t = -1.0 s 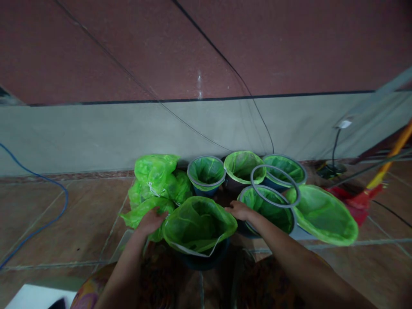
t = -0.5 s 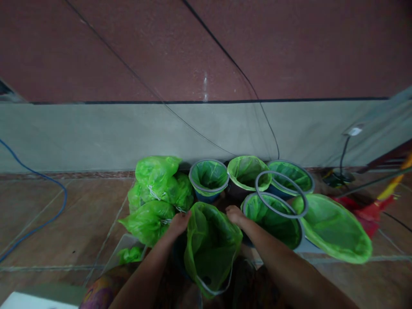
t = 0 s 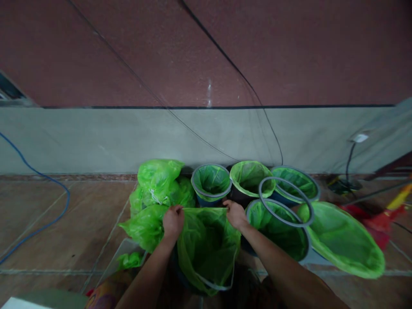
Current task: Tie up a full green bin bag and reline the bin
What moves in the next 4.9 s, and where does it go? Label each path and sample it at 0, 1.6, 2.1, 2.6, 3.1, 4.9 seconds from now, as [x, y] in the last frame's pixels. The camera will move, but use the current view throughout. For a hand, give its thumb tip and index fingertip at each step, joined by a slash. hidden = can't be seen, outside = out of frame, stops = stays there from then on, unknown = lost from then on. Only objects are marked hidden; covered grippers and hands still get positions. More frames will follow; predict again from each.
filled green drawstring bin bag: [209, 246] [217, 256] [220, 260] [204, 250] [201, 261] [211, 247]
right hand: [230, 212]/[223, 206] [216, 214]/[213, 214] [215, 213]/[214, 215] [215, 230]/[214, 209] [216, 247]/[216, 246] [205, 239]/[204, 244]

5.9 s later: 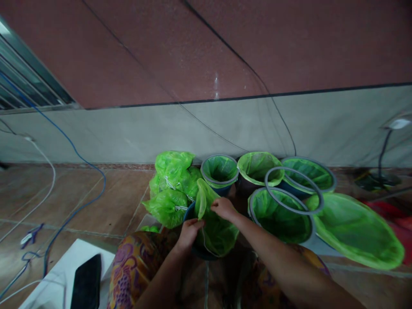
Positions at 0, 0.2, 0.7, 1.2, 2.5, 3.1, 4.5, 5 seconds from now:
filled green drawstring bin bag: [216, 223] [216, 219] [207, 216] [207, 229] [208, 229] [210, 231] [208, 230] [209, 226]
left hand: [206, 224]/[207, 225] [203, 226]/[204, 229] [182, 220]/[181, 225] [187, 196]/[187, 198] [209, 205]/[212, 208] [214, 213]/[215, 214] [209, 204]/[213, 202] [207, 201]/[208, 204]
right hand: [214, 208]/[213, 208] [223, 202]/[227, 200] [222, 192]/[220, 194] [213, 180]/[215, 183] [205, 185]/[208, 187] [199, 191]/[198, 193] [210, 206]/[208, 206] [212, 197]/[214, 201]

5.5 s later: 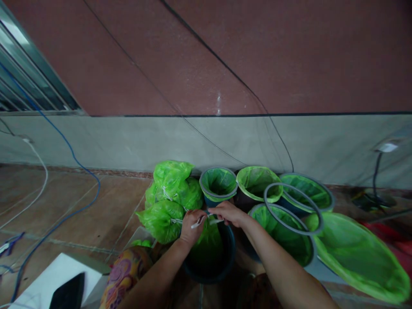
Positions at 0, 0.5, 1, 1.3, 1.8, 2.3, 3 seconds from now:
left hand: [206, 216]/[208, 219] [198, 218]/[198, 224] [206, 207]/[203, 216] [212, 217]/[210, 216] [208, 212]/[208, 220] [205, 210]/[208, 214] [207, 219]/[209, 218]
right hand: [209, 211]/[217, 218] [218, 216]/[221, 221] [214, 214]/[216, 219] [207, 210]/[206, 210] [211, 217]/[201, 211] [213, 214]/[216, 220] [208, 219]/[206, 223]

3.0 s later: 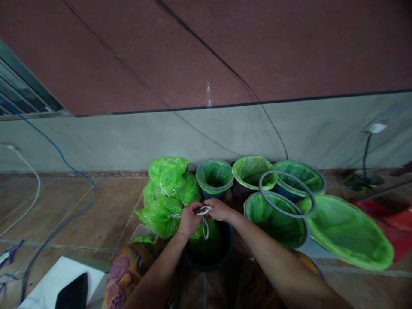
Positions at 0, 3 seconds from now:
filled green drawstring bin bag: [207, 238] [145, 194]
left hand: [204, 212]/[205, 211] [137, 212]/[129, 205]
right hand: [205, 211]/[203, 215] [160, 193]/[162, 194]

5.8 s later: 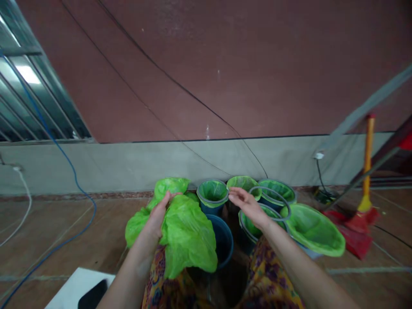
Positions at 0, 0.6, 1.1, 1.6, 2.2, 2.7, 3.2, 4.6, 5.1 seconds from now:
empty green bin liner: [187, 236] [213, 230] [222, 209] [220, 209] [236, 208] [259, 205] [294, 240] [231, 253] [253, 248]
left hand: [176, 191]/[187, 195] [189, 228]/[194, 225] [173, 211]/[173, 209] unknown
right hand: [228, 197]/[227, 190] [233, 205]/[231, 208] [263, 195]/[259, 200] [231, 203]/[232, 188] [272, 167]/[268, 170] [339, 207]/[332, 203] outside [280, 240]/[277, 234] [266, 214]/[261, 222]

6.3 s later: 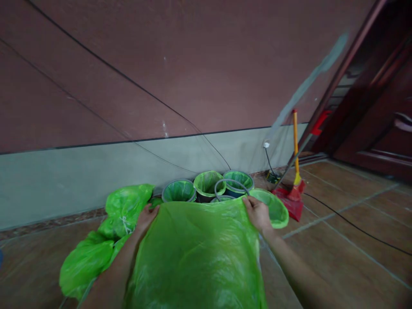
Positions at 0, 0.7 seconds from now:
empty green bin liner: [198, 256] [220, 258]
right hand: [243, 198]/[241, 202] [202, 195]/[200, 182]

